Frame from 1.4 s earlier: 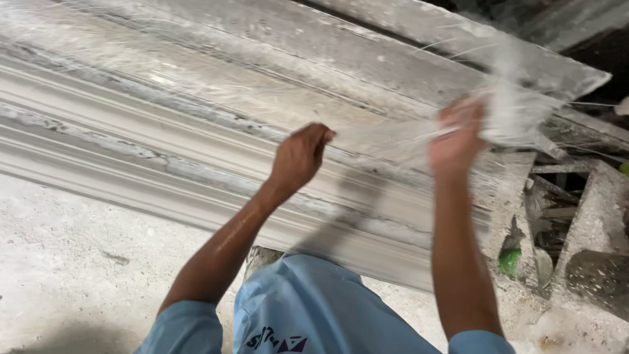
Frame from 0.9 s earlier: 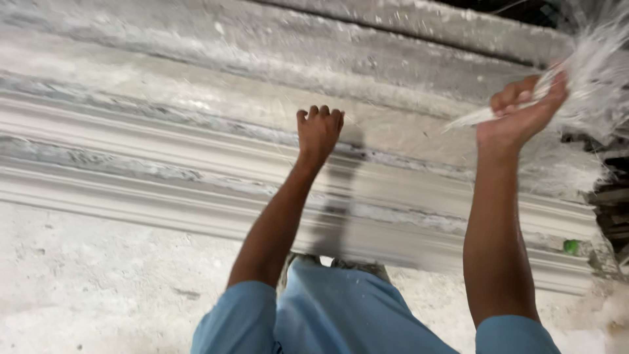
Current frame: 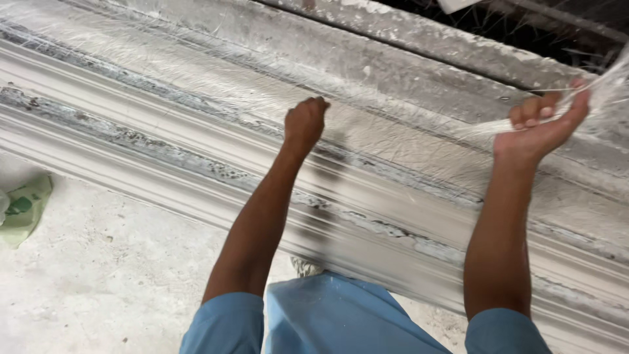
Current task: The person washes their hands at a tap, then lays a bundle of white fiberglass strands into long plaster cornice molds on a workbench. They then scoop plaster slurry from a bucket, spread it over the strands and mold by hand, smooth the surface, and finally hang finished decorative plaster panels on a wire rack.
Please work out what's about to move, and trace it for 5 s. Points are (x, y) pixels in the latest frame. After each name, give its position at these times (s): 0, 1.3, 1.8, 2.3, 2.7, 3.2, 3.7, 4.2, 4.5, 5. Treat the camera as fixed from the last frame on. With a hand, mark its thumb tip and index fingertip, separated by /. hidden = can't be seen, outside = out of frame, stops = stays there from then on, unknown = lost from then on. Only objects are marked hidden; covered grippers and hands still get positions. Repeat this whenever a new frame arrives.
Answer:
bundle of white fiberglass strands: (560, 108) (342, 36) (221, 55) (313, 14) (164, 20) outside (88, 8) outside hidden hidden
left hand: (330, 99)/(327, 103) (196, 66)/(192, 76) (171, 74)/(186, 77) (118, 21)/(116, 31) (57, 1)/outside outside/(43, 4) (53, 7)/(72, 15) (84, 20)/(86, 6) (43, 41)/(46, 28) outside/(7, 91)
right hand: (589, 97)/(574, 81) (337, 35)/(339, 30) (219, 44)/(224, 38) (309, 19)/(306, 15) (171, 8)/(167, 1) outside outside outside (150, 61)/(155, 37) outside

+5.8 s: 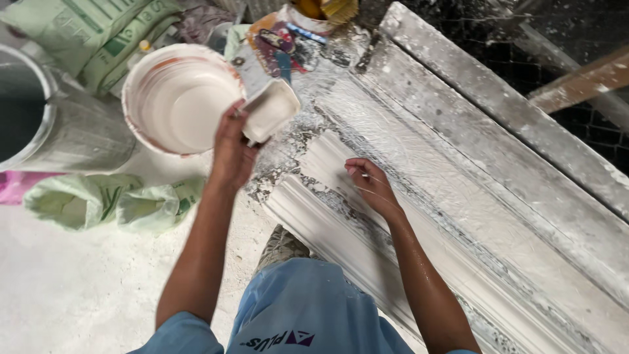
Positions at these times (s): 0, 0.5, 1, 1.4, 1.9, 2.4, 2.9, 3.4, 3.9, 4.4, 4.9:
plastic scoop with black handle: (269, 111) (205, 107) (229, 123) (218, 93) (287, 74) (341, 91) (342, 93) (393, 126) (486, 202) outside outside
left hand: (240, 115)/(241, 102) (210, 121)/(200, 97) (221, 123)/(220, 117) (196, 104)/(202, 93) (262, 81)/(267, 67) (324, 89)/(327, 82) (330, 87)/(333, 81) (384, 115)/(388, 106) (483, 195)/(487, 183) outside outside
right hand: (351, 170)/(348, 165) (302, 164)/(298, 159) (295, 163)/(291, 159) (321, 161)/(318, 154) (393, 186)/(395, 174) (422, 212)/(422, 204) (433, 221)/(431, 215) (465, 259)/(463, 253) outside outside outside

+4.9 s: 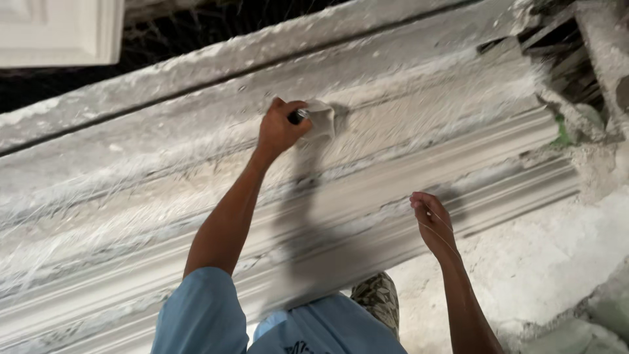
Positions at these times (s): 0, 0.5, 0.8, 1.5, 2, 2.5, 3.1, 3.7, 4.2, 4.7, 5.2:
plastic scoop with black handle: (316, 119) (429, 81) (483, 71) (423, 98) (214, 165) (57, 220) outside outside outside outside outside
left hand: (307, 121)/(304, 105) (425, 89)/(420, 74) (478, 81)/(472, 65) (431, 110)/(419, 95) (239, 172)/(220, 162) (75, 219)/(42, 215) outside outside outside outside outside
right hand: (416, 201)/(413, 195) (492, 124)/(490, 116) (489, 122)/(490, 112) (487, 124)/(482, 114) (384, 141)/(379, 133) (211, 196)/(204, 189) (11, 251)/(9, 244) outside outside outside outside

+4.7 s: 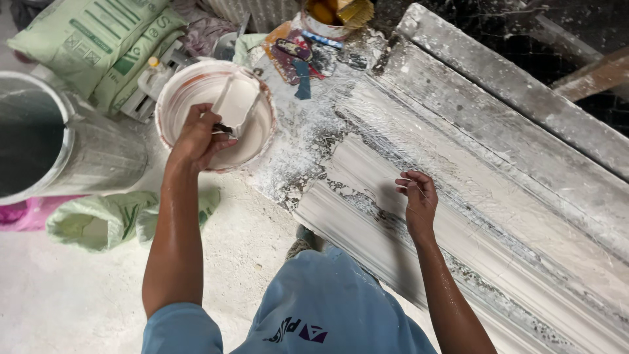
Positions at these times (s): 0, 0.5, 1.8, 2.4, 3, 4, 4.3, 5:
plastic scoop with black handle: (235, 103) (352, 90) (500, 184) outside outside outside outside outside
left hand: (218, 116)/(217, 108) (326, 95)/(326, 87) (468, 167)/(471, 151) outside outside outside outside outside
right hand: (411, 185)/(408, 177) (426, 202)/(428, 196) (495, 314)/(510, 306) outside outside outside outside outside

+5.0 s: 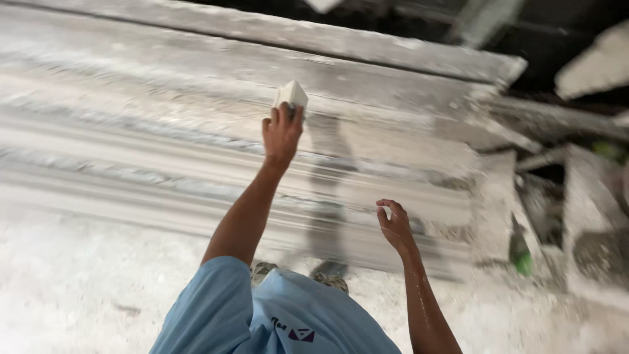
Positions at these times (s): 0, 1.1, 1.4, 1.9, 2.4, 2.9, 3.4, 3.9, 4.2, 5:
plastic scoop with black handle: (291, 99) outside outside outside outside outside outside outside outside hidden
left hand: (299, 122)/(297, 103) outside outside outside outside outside outside outside outside (25, 133)/outside
right hand: (379, 208)/(378, 202) (52, 131)/(50, 122) outside outside outside outside outside outside outside (112, 103)/(111, 86)

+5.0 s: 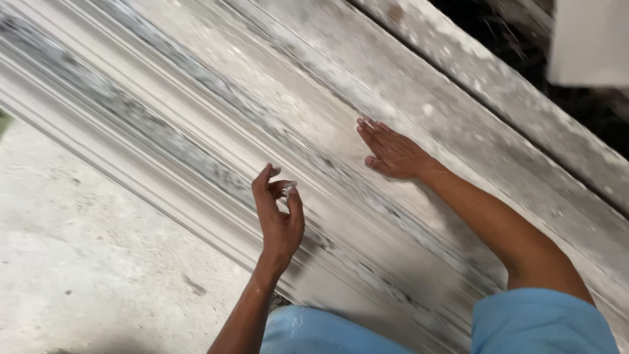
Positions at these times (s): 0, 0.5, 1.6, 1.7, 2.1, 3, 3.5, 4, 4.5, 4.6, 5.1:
left hand: (291, 191)/(269, 165) (391, 306)/(372, 285) outside outside outside outside outside outside outside outside outside/(465, 347)
right hand: (364, 159)/(361, 126) (470, 233)/(462, 202) outside outside outside outside outside/(609, 339) (561, 325)/(562, 299) (566, 334)/(572, 312) (547, 320)/(552, 295) (465, 258)/(468, 225)

